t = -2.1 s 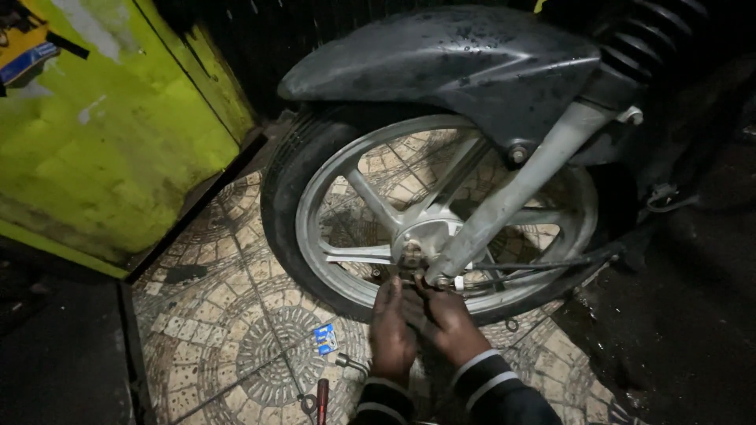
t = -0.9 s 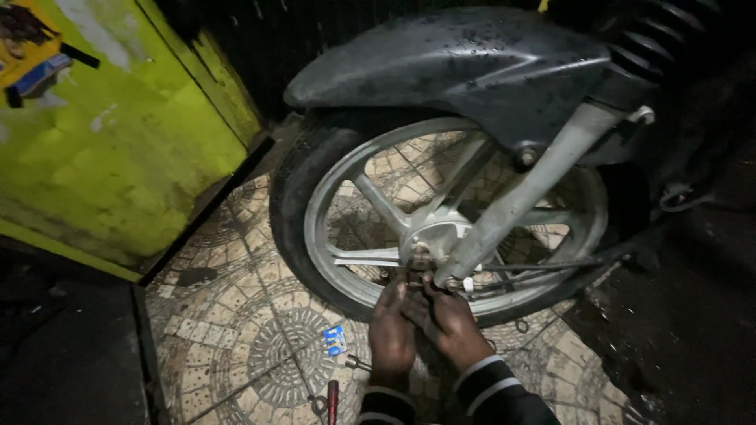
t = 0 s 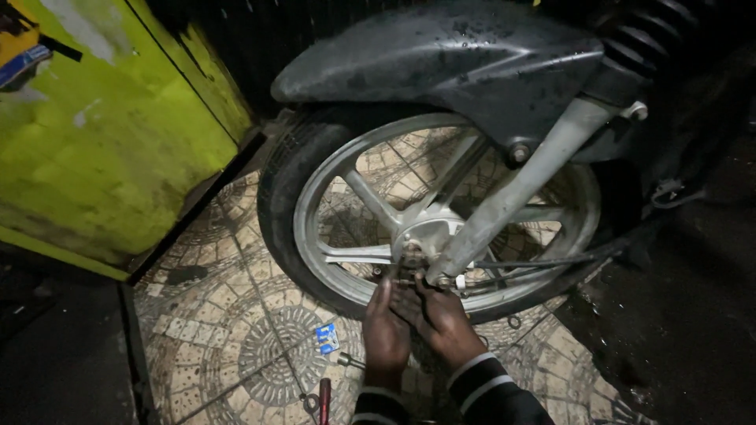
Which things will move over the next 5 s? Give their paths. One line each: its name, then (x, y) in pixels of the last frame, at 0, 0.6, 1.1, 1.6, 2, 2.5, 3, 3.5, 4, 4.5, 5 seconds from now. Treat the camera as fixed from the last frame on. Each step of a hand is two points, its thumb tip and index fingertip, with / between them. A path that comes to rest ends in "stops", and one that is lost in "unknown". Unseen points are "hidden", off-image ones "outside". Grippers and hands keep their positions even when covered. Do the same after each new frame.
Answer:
left hand: (395, 287)/(399, 275) (397, 288)/(398, 274) (392, 292)/(396, 275) (393, 285)/(400, 279) (394, 287)/(397, 279) (388, 281)/(398, 276) (392, 278)/(397, 277) (383, 282)/(391, 276) (384, 269)/(385, 296) stops

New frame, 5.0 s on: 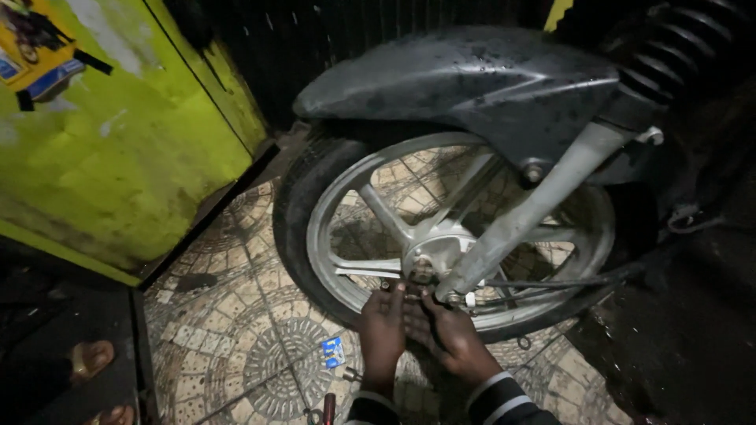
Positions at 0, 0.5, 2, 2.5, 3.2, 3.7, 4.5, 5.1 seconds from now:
left hand: (400, 287)/(401, 309) (402, 287)/(403, 313) (402, 297)/(410, 302) (404, 287)/(408, 307) (397, 288)/(403, 318) (407, 288)/(411, 310) (402, 285)/(410, 309) (413, 289)/(416, 313)
right hand: (422, 291)/(405, 298) (421, 293)/(408, 297) (425, 292)/(418, 294) (423, 294)/(415, 299) (430, 288)/(405, 293) (435, 287)/(416, 292) stops

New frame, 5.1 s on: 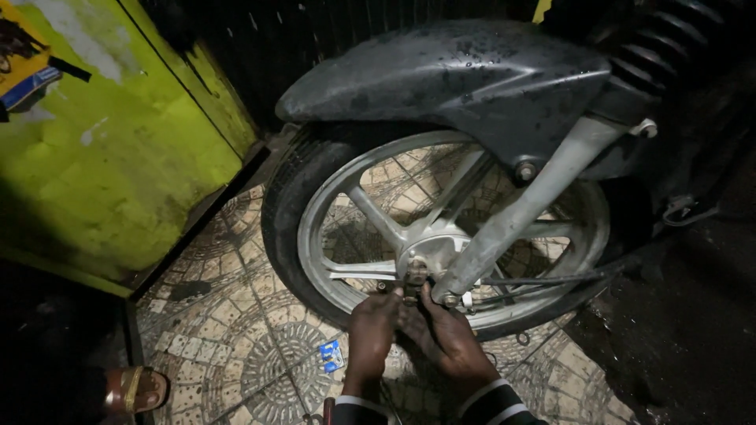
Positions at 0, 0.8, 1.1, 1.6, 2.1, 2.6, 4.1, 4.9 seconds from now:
left hand: (399, 288)/(403, 312) (399, 295)/(398, 293) (395, 289)/(399, 304) (395, 293)/(399, 298) (394, 290)/(397, 305) (389, 290)/(394, 296) stops

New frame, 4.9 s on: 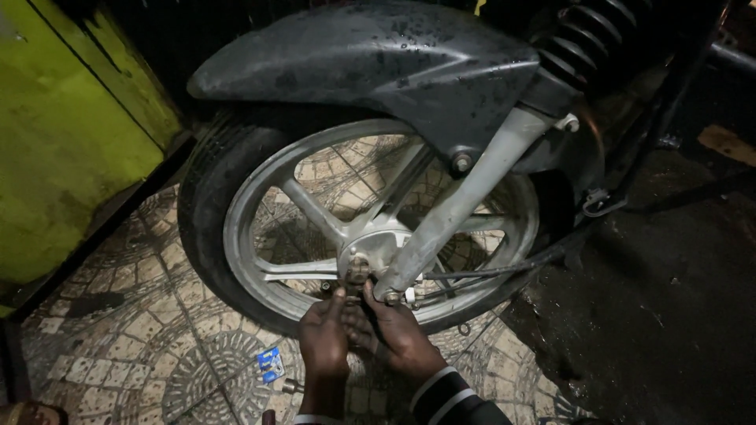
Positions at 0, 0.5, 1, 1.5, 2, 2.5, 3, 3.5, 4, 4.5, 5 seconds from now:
left hand: (340, 290)/(344, 304) (340, 295)/(345, 303) (341, 291)/(347, 302) (339, 290)/(345, 306) (341, 289)/(348, 303) (344, 290)/(349, 302) (344, 292)/(350, 302) (345, 289)/(352, 302) (340, 285)/(357, 316) (340, 284)/(352, 317) (343, 291)/(355, 311)
right hand: (363, 281)/(345, 293) (363, 280)/(353, 287) (362, 281)/(354, 287) (362, 282)/(354, 286) (369, 292)/(356, 304) (370, 292)/(355, 304) (369, 290)/(355, 303) (370, 292)/(354, 303) (369, 290)/(356, 305) (369, 293)/(354, 305) (368, 298)/(352, 305)

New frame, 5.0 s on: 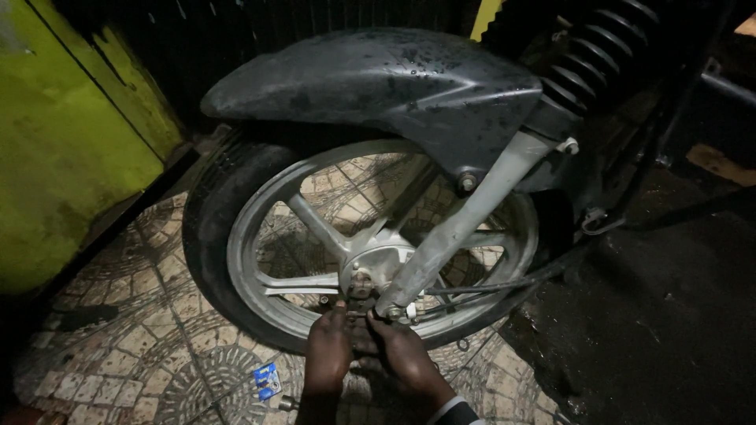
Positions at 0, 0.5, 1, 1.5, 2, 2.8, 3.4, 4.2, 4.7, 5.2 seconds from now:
left hand: (341, 306)/(353, 326) (341, 303)/(351, 331) (341, 303)/(354, 323) (332, 297)/(352, 324) (338, 299)/(346, 321) (336, 298)/(353, 317) (339, 299)/(361, 312) (340, 298)/(343, 333) (343, 303)/(354, 324) (335, 300)/(340, 337)
right hand: (367, 313)/(350, 320) (367, 314)/(354, 319) (368, 310)/(357, 320) (373, 311)/(363, 317) (372, 312)/(366, 316) (373, 312)/(369, 316) (376, 314)/(370, 316) (376, 313)/(374, 316) (375, 314)/(372, 320) (371, 314)/(371, 322)

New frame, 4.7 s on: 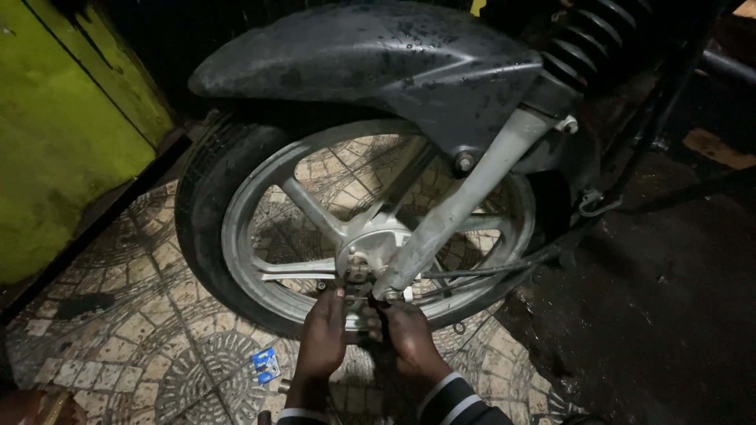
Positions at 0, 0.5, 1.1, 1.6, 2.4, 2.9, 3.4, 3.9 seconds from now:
left hand: (338, 291)/(350, 312) (330, 287)/(336, 324) (329, 285)/(353, 309) (336, 290)/(348, 305) (331, 289)/(349, 306) (336, 288)/(343, 314) (333, 295)/(347, 307) (334, 291)/(345, 305)

